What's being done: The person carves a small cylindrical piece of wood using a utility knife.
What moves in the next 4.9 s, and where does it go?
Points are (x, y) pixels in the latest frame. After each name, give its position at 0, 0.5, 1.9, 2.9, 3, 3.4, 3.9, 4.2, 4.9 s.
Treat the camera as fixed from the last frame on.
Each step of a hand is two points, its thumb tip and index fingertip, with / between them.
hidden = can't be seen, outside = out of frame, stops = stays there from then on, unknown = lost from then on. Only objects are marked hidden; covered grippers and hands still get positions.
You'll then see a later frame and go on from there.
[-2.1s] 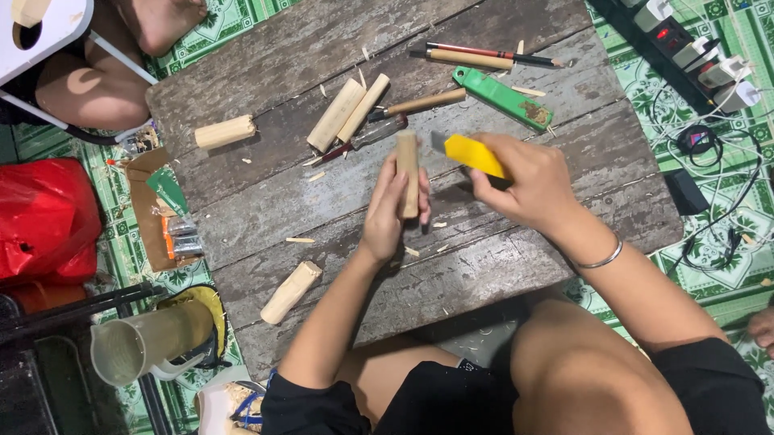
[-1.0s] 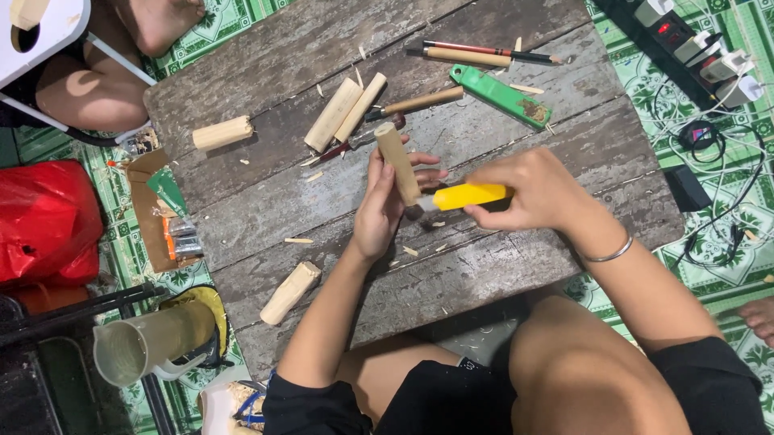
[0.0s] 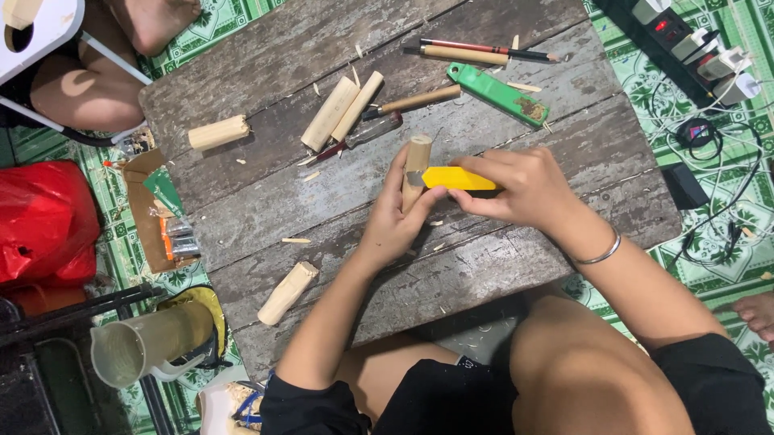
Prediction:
yellow utility knife: (457, 180) (457, 183) (454, 187) (455, 181) (457, 185) (454, 185) (448, 199) (452, 189) (450, 202)
left hand: (435, 191)/(408, 138) (438, 193)/(405, 137) (432, 195)/(398, 137) (435, 191)/(401, 140) (437, 194)/(397, 135) (436, 192)/(396, 135) (442, 202)/(409, 118) (436, 195)/(400, 124) (443, 212)/(412, 145)
right hand: (457, 193)/(459, 167) (456, 195)/(459, 169) (453, 198)/(458, 173) (454, 193)/(458, 167) (455, 198)/(460, 172) (454, 198)/(455, 170) (451, 210)/(450, 186) (454, 202)/(454, 175) (449, 214)/(450, 188)

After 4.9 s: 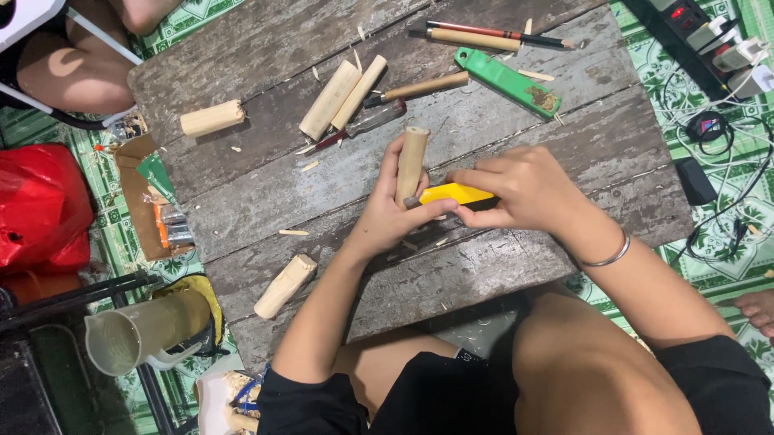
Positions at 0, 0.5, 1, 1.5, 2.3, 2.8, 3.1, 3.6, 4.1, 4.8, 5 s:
small wooden cylinder: (411, 164) (414, 166) (417, 168) (415, 166) (414, 169) (412, 165) (416, 170) (413, 172) (412, 171) (393, 163) (396, 164)
yellow utility knife: (456, 195) (461, 189) (459, 181) (462, 177) (461, 176) (477, 152) (464, 175) (462, 175) (465, 174) (490, 138) (487, 142)
left hand: (449, 205)/(417, 133) (450, 197)/(417, 123) (442, 187)/(419, 132) (442, 184)/(407, 121) (444, 182)/(417, 127) (409, 170)/(416, 138) (433, 185)/(417, 127) (447, 183)/(419, 126) (448, 184)/(416, 127) (401, 158)/(410, 140) (404, 156)/(403, 127)
right hand: (455, 207)/(456, 180) (463, 201)/(460, 174) (459, 194)/(463, 166) (458, 192)/(465, 165) (459, 187)/(463, 160) (474, 167)/(479, 133) (460, 185)/(461, 156) (460, 185)/(459, 156) (461, 187)/(460, 157) (482, 151)/(491, 119) (479, 155)/(488, 124)

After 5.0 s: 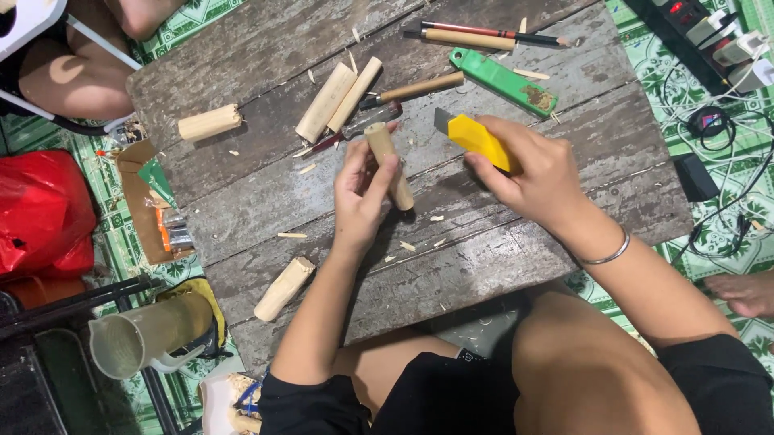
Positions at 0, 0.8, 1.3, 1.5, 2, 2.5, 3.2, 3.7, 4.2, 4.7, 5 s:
small wooden cylinder: (389, 166) (393, 140) (416, 156) (407, 166) (404, 173) (407, 169) (404, 174) (403, 177) (396, 177) (407, 178) (406, 181)
yellow utility knife: (480, 141) (465, 161) (458, 173) (451, 178) (453, 177) (455, 177) (455, 172) (449, 177) (456, 169) (450, 181) (450, 182)
left hand: (396, 157)/(396, 127) (369, 161)/(364, 149) (419, 191)/(406, 136) (433, 192)/(408, 133) (439, 192)/(412, 147) (441, 187)/(409, 130) (440, 181)/(414, 136) (440, 185)/(416, 130) (439, 183)/(406, 127) (436, 187)/(413, 126) (436, 193)/(415, 133)
right hand: (472, 155)/(481, 123) (463, 174)/(464, 147) (456, 184)/(454, 157) (453, 187)/(450, 160) (453, 186)/(449, 155) (453, 188)/(454, 158) (454, 186)/(450, 152) (450, 186)/(447, 160) (455, 182)/(451, 151) (450, 194)/(446, 165) (450, 192)/(445, 166)

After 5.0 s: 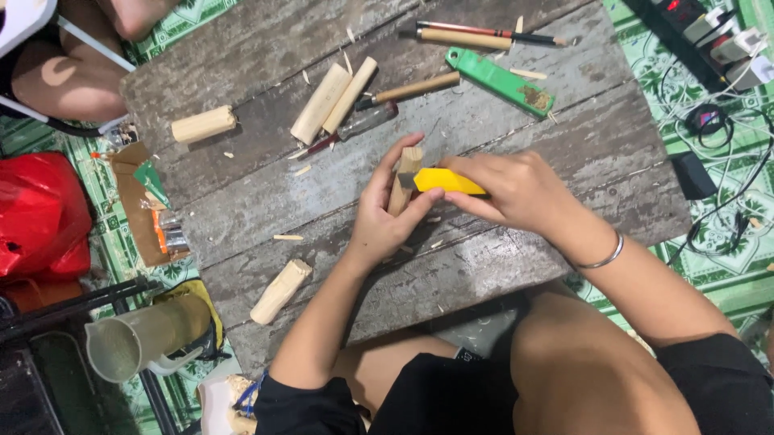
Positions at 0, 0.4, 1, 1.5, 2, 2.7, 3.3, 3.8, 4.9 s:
left hand: (435, 192)/(413, 131) (435, 189)/(414, 138) (431, 185)/(412, 134) (434, 185)/(408, 128) (438, 185)/(397, 127) (437, 184)/(419, 146) (441, 186)/(417, 135) (441, 188)/(414, 130) (441, 192)/(419, 125)

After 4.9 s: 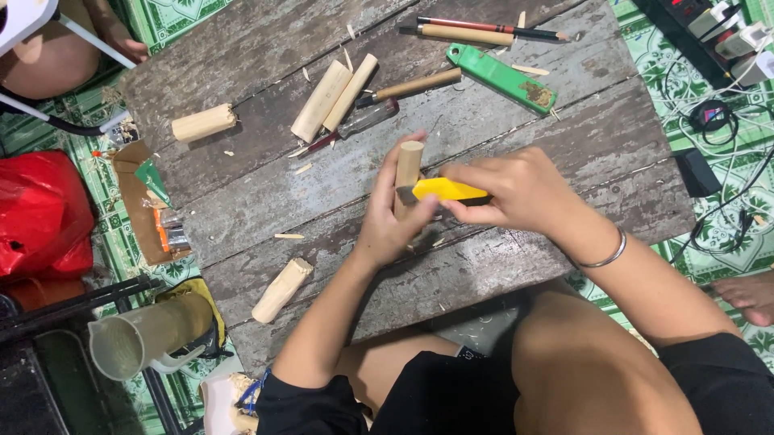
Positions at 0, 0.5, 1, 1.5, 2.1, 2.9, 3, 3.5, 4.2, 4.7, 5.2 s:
left hand: (440, 192)/(418, 125) (440, 193)/(414, 131) (440, 187)/(409, 128) (449, 189)/(417, 125) (441, 181)/(407, 138) stops
right hand: (449, 201)/(444, 176) (450, 196)/(444, 170) (451, 193)/(442, 168) (451, 196)/(445, 170) (449, 188)/(446, 163) (450, 192)/(446, 164) (450, 191)/(443, 164) (451, 199)/(449, 169) (452, 192)/(451, 166) (453, 193)/(450, 165) (451, 189)/(444, 161)

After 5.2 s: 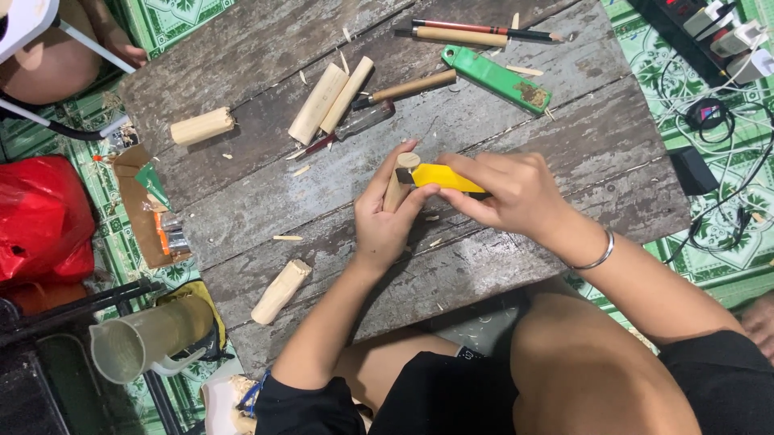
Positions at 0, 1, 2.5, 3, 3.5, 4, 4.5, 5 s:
yellow utility knife: (447, 179) (447, 180) (461, 156) (452, 175) (452, 178) (453, 178) (453, 186) (450, 187)
left hand: (434, 186)/(407, 140) (438, 189)/(416, 143) (438, 187)/(404, 134) (438, 184)/(417, 141) (436, 183)/(401, 128) (434, 190)/(415, 142) (436, 199)/(407, 130) (434, 202)/(417, 132)
right hand: (447, 188)/(439, 160) (446, 190)/(441, 162) (454, 170)/(458, 141) (446, 188)/(448, 160) (451, 190)/(450, 166) (451, 189)/(451, 162) (453, 197)/(448, 170) (452, 200)/(447, 173)

